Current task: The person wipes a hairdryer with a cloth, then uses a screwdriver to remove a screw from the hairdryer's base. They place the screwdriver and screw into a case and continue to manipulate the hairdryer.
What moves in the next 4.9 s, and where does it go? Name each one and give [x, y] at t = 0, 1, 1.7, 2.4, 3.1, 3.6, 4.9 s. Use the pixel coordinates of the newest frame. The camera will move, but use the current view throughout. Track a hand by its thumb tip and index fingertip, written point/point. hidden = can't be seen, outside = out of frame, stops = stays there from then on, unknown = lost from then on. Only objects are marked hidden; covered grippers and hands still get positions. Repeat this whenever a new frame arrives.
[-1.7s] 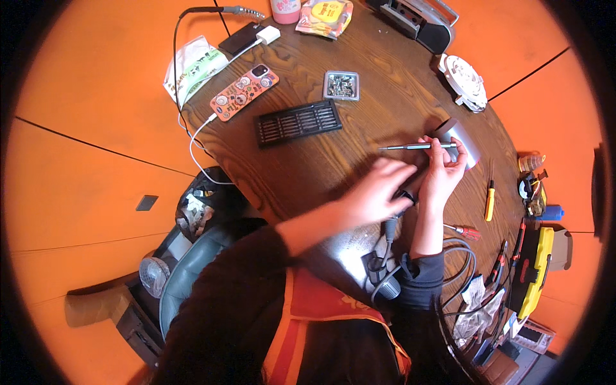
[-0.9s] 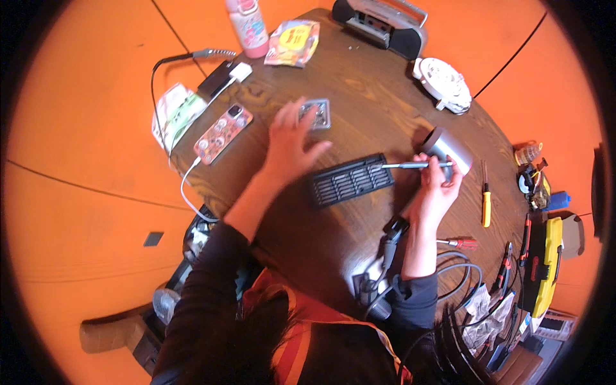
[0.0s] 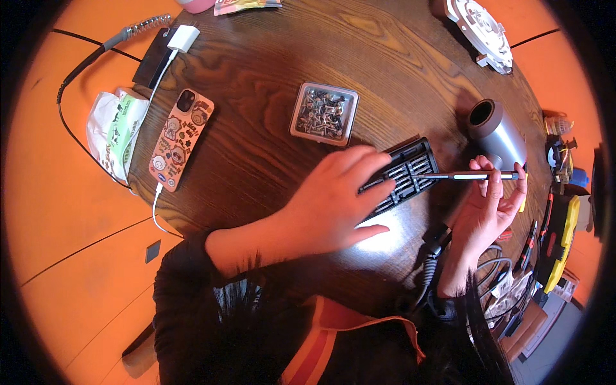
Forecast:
gray precision screwdriver: [470, 175] [426, 214] [422, 228] [444, 222] [455, 214] [466, 225] [427, 231]
black screwdriver bit case: [402, 177] [399, 155] [399, 155] [399, 155] [399, 155] [399, 155] [402, 190]
small metal screwdriver bit: [422, 176] [378, 217] [384, 223] [390, 228] [392, 211] [379, 195] [420, 187]
left hand: [377, 215]/[391, 182] [379, 220]/[367, 208] [376, 211]/[353, 207] [380, 232]/[373, 223] [374, 213]/[376, 204] [365, 200]/[358, 201] [375, 272]/[393, 227]
right hand: [499, 176]/[514, 160] [483, 195]/[472, 199] [454, 247]/[460, 230] [482, 218]/[489, 210] [490, 205]/[492, 198] [514, 218]/[504, 204] [428, 216]/[428, 195]

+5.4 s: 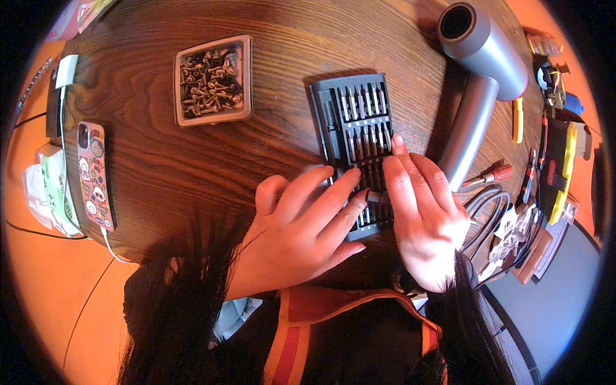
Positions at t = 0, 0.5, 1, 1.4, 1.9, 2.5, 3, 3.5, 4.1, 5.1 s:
gray precision screwdriver: [378, 197] [387, 202] [427, 212] [482, 155] [452, 145] [436, 132] [423, 123] [432, 112] [459, 120] [462, 148]
black screwdriver bit case: [356, 154] [353, 152] [352, 153] [348, 146] [347, 146] [351, 145] [352, 145] [356, 146] [339, 133] [333, 130]
small metal screwdriver bit: hidden hidden hidden hidden hidden [370, 124] [365, 125] [371, 130] [399, 153] [431, 160]
left hand: [345, 247]/[351, 202] [342, 246]/[355, 197] [344, 242]/[352, 193] [337, 226]/[336, 180] [340, 233]/[337, 174] [348, 234]/[340, 177] [348, 233]/[342, 174] [348, 237]/[342, 177] [350, 220]/[336, 161] [329, 206]/[336, 187]
right hand: [397, 187]/[393, 157] [401, 191]/[398, 141] [422, 185]/[414, 140] [555, 179]/[478, 130] [449, 140]/[457, 129] [399, 154]/[399, 136] [396, 148]/[387, 128] [385, 134]/[402, 127] [387, 153]/[433, 135] [447, 168]/[444, 157]

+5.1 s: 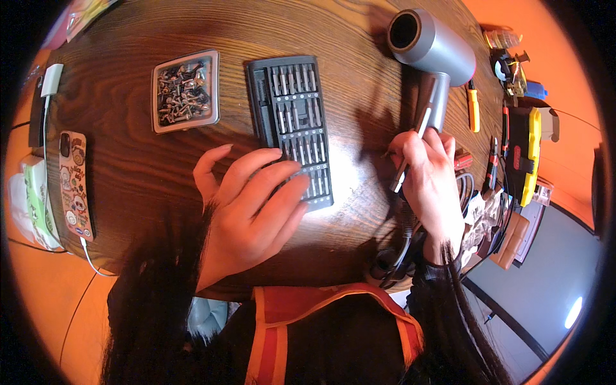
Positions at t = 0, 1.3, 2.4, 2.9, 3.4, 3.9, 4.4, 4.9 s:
gray precision screwdriver: [416, 140] [374, 190] [522, 173] [485, 199] [491, 237] [488, 222] [476, 201] [477, 195]
black screwdriver bit case: [292, 132] [291, 134] [294, 111] [303, 129] stops
gray and pink corded hairdryer: [434, 89] [434, 89] [434, 89] [428, 93] [438, 116] [453, 135] [451, 136] [455, 154]
small metal screwdriver bit: [387, 154] [302, 172] [525, 105] [506, 167] [501, 202] [459, 198] [445, 197] [458, 194]
left hand: [293, 203]/[297, 183] [283, 163]/[285, 171] [295, 198]/[320, 165] [416, 127]/[385, 91] [414, 110]/[426, 132] [453, 170]/[427, 152] [449, 160]/[436, 155] [448, 152]/[455, 160]
right hand: [403, 160]/[400, 150] [443, 191]/[404, 181] [529, 227]/[527, 194] [480, 223]/[480, 196] [486, 238]/[495, 229] [508, 243]/[512, 221] [497, 213]/[506, 193] [491, 206]/[497, 184]

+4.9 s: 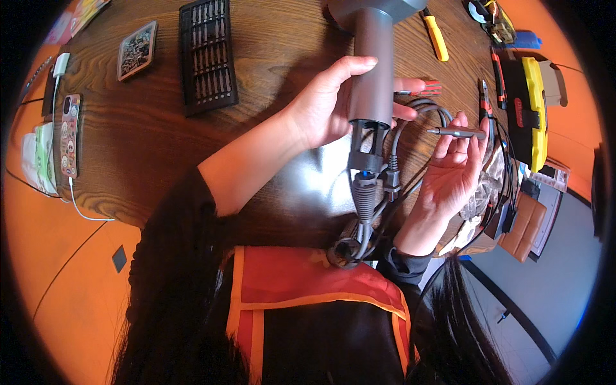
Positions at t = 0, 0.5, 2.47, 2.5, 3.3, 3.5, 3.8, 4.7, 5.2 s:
gray precision screwdriver: [459, 133] [465, 134] [414, 196] [413, 196] [387, 167] [388, 169] [400, 167] [397, 172] [410, 173]
gray and pink corded hairdryer: [373, 48] [369, 38] [345, 43] [345, 42] [358, 31] stops
small metal screwdriver bit: [432, 131] [439, 131] [358, 153] [359, 153] [356, 148] [361, 150] [366, 145] [360, 151] [365, 150]
left hand: [372, 53]/[403, 75] [354, 25]/[391, 43] [361, 30]/[355, 32] [361, 30]/[355, 32] [384, 45]/[363, 40] [389, 47]/[366, 42] [392, 49]/[367, 44] [391, 50]/[364, 42] [392, 51]/[362, 41]
right hand: [478, 141]/[485, 121] [485, 145]/[495, 126] [381, 212]/[419, 197] [378, 211]/[419, 200] [400, 186]/[404, 172] [405, 196]/[400, 176] [419, 197]/[419, 179] [412, 189]/[404, 163] [424, 184]/[428, 168]

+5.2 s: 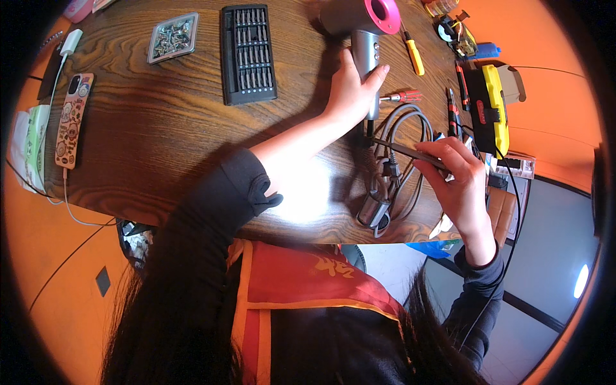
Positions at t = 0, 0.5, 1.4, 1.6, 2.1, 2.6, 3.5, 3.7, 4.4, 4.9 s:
small metal screwdriver bit: [376, 140] [377, 140] [381, 145] [378, 145] [382, 144] [383, 144] [393, 140] [393, 140] [399, 140] [399, 139]
right hand: [423, 160]/[425, 147] [427, 166]/[429, 151] [417, 171]/[422, 164] [415, 172]/[420, 164] [409, 168]/[417, 154] [410, 163]/[436, 152] [406, 158]/[449, 162] [408, 159]/[444, 162] [406, 161]/[447, 161] [406, 158]/[450, 156]

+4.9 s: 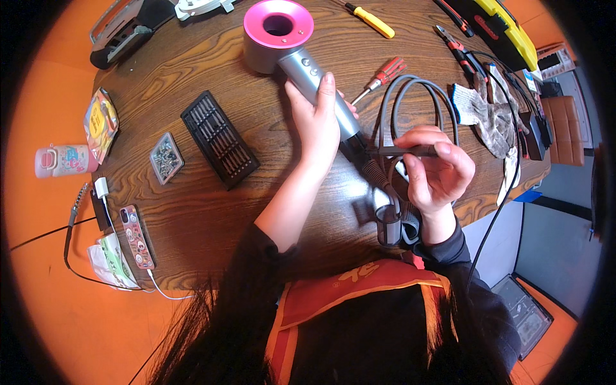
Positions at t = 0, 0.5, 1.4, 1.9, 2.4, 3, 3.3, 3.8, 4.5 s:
gray precision screwdriver: [404, 151] [402, 153] [406, 138] [401, 147] [399, 147] [404, 141] [406, 137] [423, 137] [435, 342]
small metal screwdriver bit: [371, 151] [371, 152] [370, 150] [369, 151] [368, 150] [369, 150] [369, 150] [374, 149] [336, 324]
right hand: [398, 160]/[435, 140] [397, 161]/[432, 145] [393, 151]/[434, 120] [391, 159]/[425, 134] [393, 157]/[421, 132] [397, 155]/[432, 124] [395, 149]/[429, 117] [420, 144]/[461, 114] [501, 350]/[564, 320]

